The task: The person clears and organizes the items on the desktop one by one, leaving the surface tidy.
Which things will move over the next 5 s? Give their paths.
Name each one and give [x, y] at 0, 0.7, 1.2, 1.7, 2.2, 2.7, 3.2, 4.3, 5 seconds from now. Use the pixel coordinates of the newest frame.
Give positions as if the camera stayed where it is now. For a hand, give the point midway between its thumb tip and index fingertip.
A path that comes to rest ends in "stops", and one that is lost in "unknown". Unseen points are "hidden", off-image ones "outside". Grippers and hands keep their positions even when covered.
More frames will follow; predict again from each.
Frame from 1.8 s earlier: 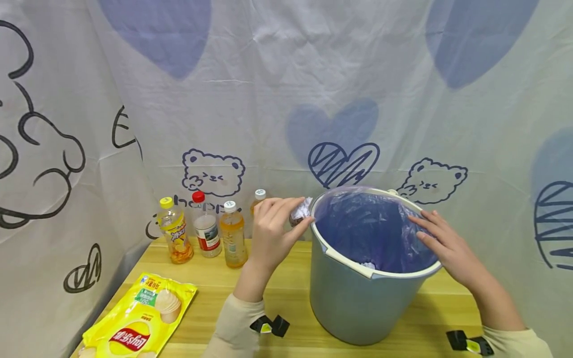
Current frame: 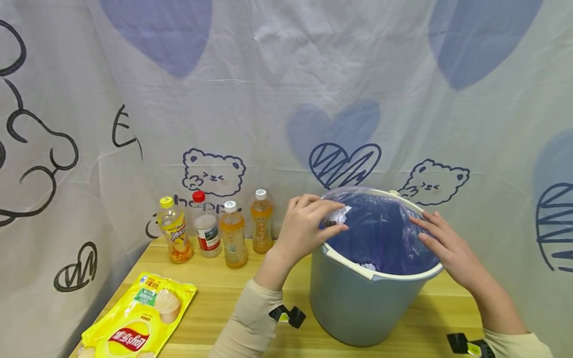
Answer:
left hand: [340, 216] [340, 217] [334, 215] [309, 225] [274, 240] [240, 251] [201, 255] [142, 293] [144, 297]

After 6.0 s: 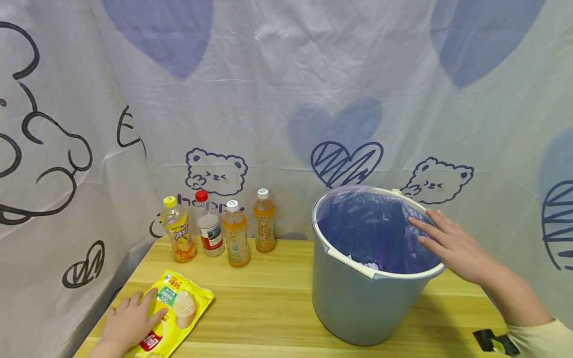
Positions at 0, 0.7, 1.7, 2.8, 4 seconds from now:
yellow Lay's chip bag: [163, 320] [172, 318] [191, 317] [200, 309] [221, 280]
left hand: [167, 293] [177, 289] [189, 277] [207, 258] [232, 232]

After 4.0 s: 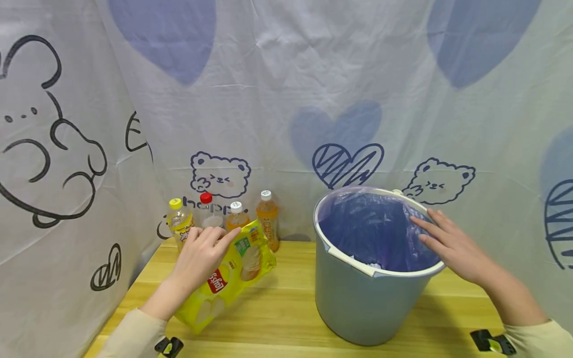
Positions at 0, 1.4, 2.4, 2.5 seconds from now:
yellow Lay's chip bag: [225, 274] [259, 184] [322, 145] [324, 144]
left hand: [236, 233] [259, 147] [310, 102] [310, 103]

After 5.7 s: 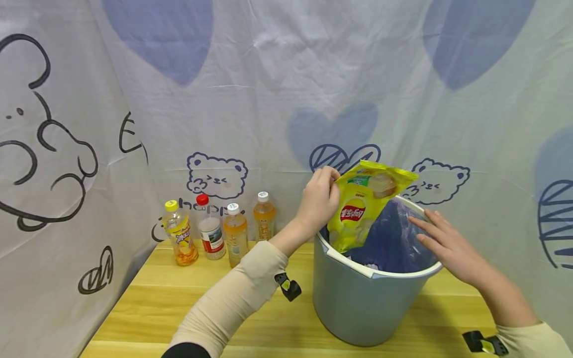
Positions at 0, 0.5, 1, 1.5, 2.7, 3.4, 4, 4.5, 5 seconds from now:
yellow Lay's chip bag: [361, 204] [363, 225] [358, 236] stops
left hand: [333, 182] [339, 213] [343, 214] [331, 206] [260, 216] [232, 215] [237, 213] [241, 215] [245, 217]

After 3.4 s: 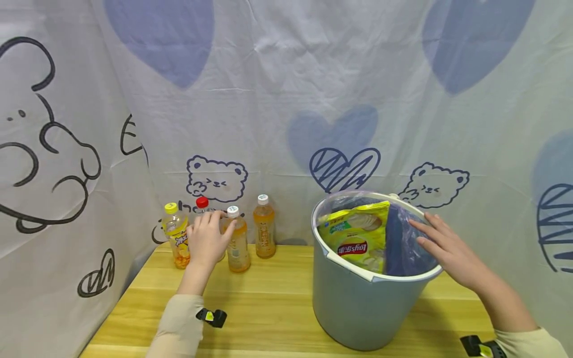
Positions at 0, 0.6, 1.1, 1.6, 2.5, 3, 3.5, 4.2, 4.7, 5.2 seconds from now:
orange drink bottle with white cap: [236, 242] [236, 242] [237, 242] [241, 243] [245, 245] [253, 239] [261, 218] [260, 204] hidden [282, 184]
left hand: [232, 217] [237, 215] [240, 218] [245, 220] [252, 225] [259, 220] [265, 210] [263, 190] [257, 179] [269, 174]

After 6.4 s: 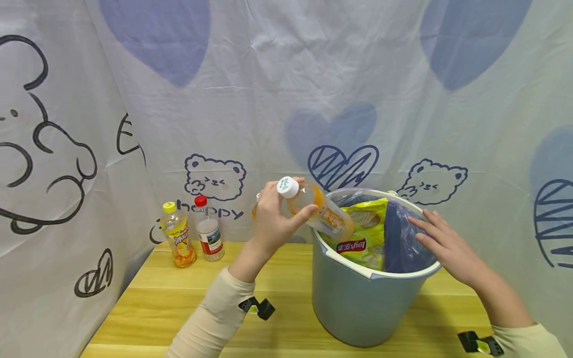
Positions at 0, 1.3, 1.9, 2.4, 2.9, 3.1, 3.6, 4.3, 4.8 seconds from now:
orange drink bottle with white cap: [319, 211] [334, 233] hidden hidden hidden hidden hidden hidden hidden
left hand: [306, 193] [332, 215] [328, 217] [321, 217] [302, 217] [295, 219] [277, 220] [261, 215] [262, 209]

